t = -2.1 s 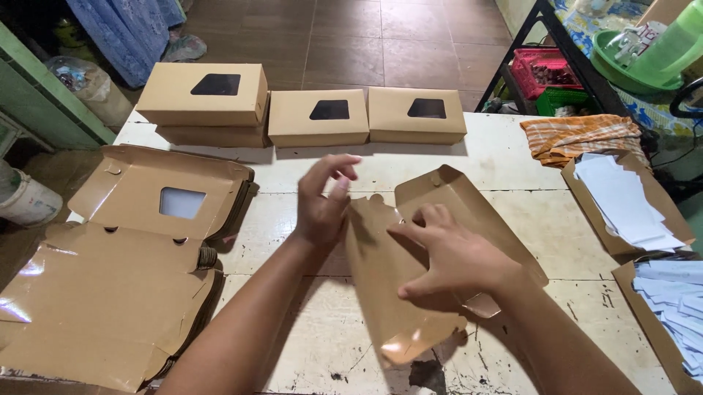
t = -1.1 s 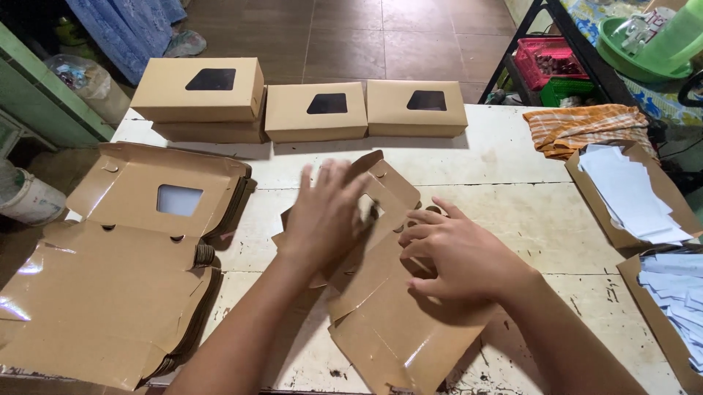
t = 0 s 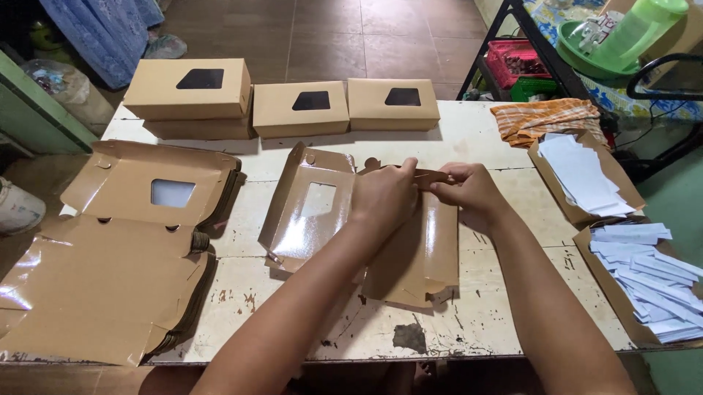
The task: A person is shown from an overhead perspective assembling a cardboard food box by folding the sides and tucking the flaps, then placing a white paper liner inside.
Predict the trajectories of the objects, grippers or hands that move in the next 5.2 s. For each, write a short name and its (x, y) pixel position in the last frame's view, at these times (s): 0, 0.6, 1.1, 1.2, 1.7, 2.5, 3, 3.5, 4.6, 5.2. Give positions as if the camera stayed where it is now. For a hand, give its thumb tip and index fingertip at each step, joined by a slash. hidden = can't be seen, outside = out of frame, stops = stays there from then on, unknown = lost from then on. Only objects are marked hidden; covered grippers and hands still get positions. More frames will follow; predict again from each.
brown cardboard food box with window: (362, 227) (372, 226) (369, 228) (368, 228) (370, 228) (362, 224) (364, 224) (364, 223) (355, 216) (365, 200)
left hand: (412, 192)/(409, 169) (421, 184)/(423, 174) (426, 184)/(434, 180) (426, 185)/(435, 181) (427, 192)/(434, 190) (422, 185)/(430, 177) (425, 187)/(433, 179) (427, 183)/(434, 172) (436, 202)/(434, 195) (411, 229)/(416, 226)
right hand: (424, 188)/(426, 187) (461, 172)/(437, 177) (443, 177)/(439, 185) (442, 177)/(440, 186) (439, 186)/(448, 190) (443, 163)/(410, 156) (430, 166)/(404, 183) (449, 163)/(413, 147) (430, 166)/(426, 166) (441, 154)/(435, 147)

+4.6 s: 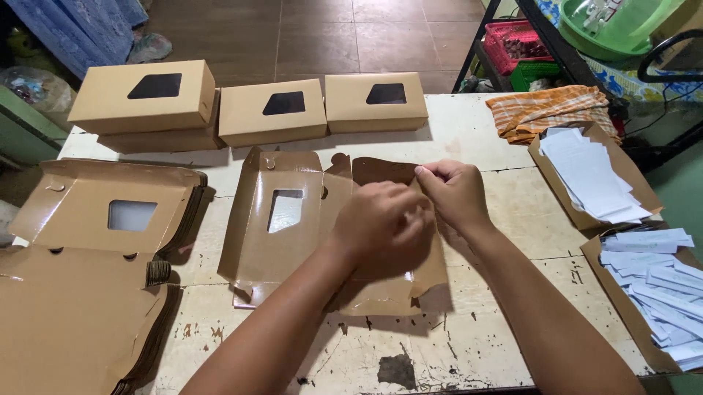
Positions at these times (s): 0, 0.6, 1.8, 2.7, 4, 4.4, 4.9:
brown cardboard food box with window: (335, 233) (344, 215) (320, 206) (322, 206) (313, 186) (326, 158) (302, 137)
left hand: (423, 218)/(421, 209) (396, 249)/(402, 243) (375, 219)/(383, 218) (374, 215)/(385, 205) (449, 365)/(459, 362) (370, 273)/(402, 221) (305, 178)/(307, 168)
right hand: (419, 172)/(414, 171) (429, 160)/(422, 151) (388, 211)/(402, 208) (387, 209)/(378, 194) (413, 211)/(413, 205) (439, 198)/(447, 199) (375, 225)/(382, 223)

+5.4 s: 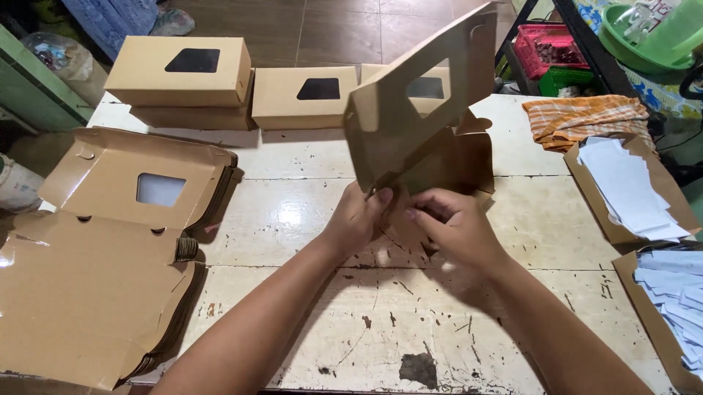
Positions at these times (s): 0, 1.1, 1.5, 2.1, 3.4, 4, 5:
brown cardboard food box with window: (423, 126) (467, 196) (468, 197) (465, 195) (423, 128) (433, 129) (440, 138)
left hand: (388, 194)/(404, 189) (402, 200)/(405, 165) (403, 202)/(405, 162) (393, 194)/(394, 169) (372, 166)/(383, 190) (382, 169)/(392, 193) (401, 184)/(401, 197)

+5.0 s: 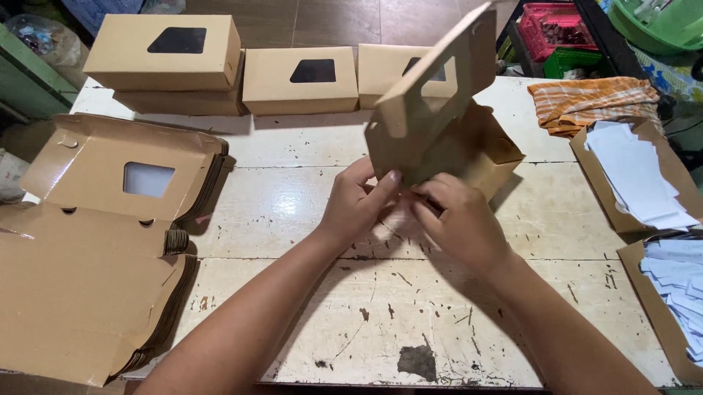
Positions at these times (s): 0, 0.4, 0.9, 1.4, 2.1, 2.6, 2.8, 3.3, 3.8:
brown cardboard food box with window: (442, 123) (402, 140) (393, 129) (398, 136) (374, 145) (382, 131) stops
left hand: (400, 172)/(400, 185) (318, 141)/(337, 159) (302, 117)/(317, 143) (357, 152)/(289, 82) (434, 202)/(411, 146) (421, 212)/(416, 182) (422, 209)/(417, 197) (420, 208)/(415, 199) (418, 208)/(409, 204)
right hand: (409, 200)/(412, 194) (456, 173)/(450, 153) (470, 148)/(451, 147) (460, 160)/(449, 146) (435, 189)/(422, 166) (428, 194)/(424, 171) (426, 191)/(424, 170) (423, 186)/(425, 166) (424, 188)/(425, 173)

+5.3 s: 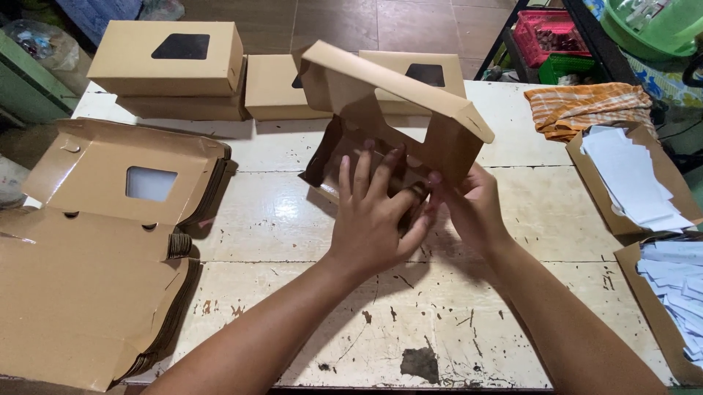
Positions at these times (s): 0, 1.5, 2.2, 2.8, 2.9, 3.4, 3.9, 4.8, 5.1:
brown cardboard food box with window: (390, 134) (370, 163) (362, 161) (358, 165) (355, 169) (362, 168) (419, 169) (429, 182) (430, 176)
left hand: (428, 218)/(419, 197) (428, 217)/(408, 212) (418, 201)/(415, 204) (417, 204)/(415, 206) (415, 208)/(416, 207) (417, 219)/(437, 197) (408, 218)/(421, 185) (377, 169)/(368, 167) (387, 176)/(372, 178)
right hand: (423, 173)/(427, 179) (426, 204)/(437, 190) (430, 199)/(439, 195) (421, 206)/(432, 192) (422, 207)/(433, 196) (424, 202)/(443, 196) (504, 161)/(526, 136) (479, 152)/(562, 110) (476, 188)/(471, 198)

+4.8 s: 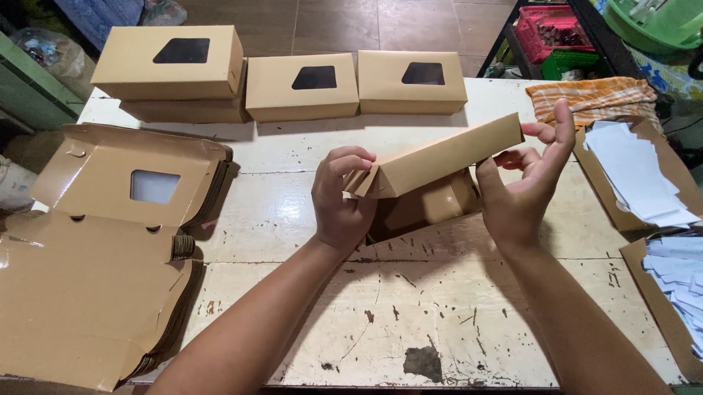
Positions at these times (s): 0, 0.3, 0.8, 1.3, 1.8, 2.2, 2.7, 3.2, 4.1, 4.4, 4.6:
brown cardboard food box with window: (431, 181) (432, 175) (455, 175) (455, 169) (453, 165) (454, 164) (453, 162) (454, 163) (465, 165) stops
left hand: (378, 168)/(369, 166) (388, 175)/(373, 178) (401, 194)/(407, 184) (396, 186)/(401, 183) (404, 200)/(403, 190) (408, 201)/(407, 194) (413, 199)/(403, 195) (409, 199)/(408, 194) (415, 197)/(411, 191) (419, 199)/(419, 192) (421, 201)/(426, 203)
right hand: (481, 150)/(564, 106) (478, 186)/(473, 196) (437, 198)/(448, 206) (445, 200)/(447, 208) (432, 194)/(440, 197) (429, 196)/(431, 198) (425, 199)/(427, 200) (429, 197)/(431, 199) (428, 190)/(433, 194) (430, 194)/(430, 196) (434, 209)/(446, 199)

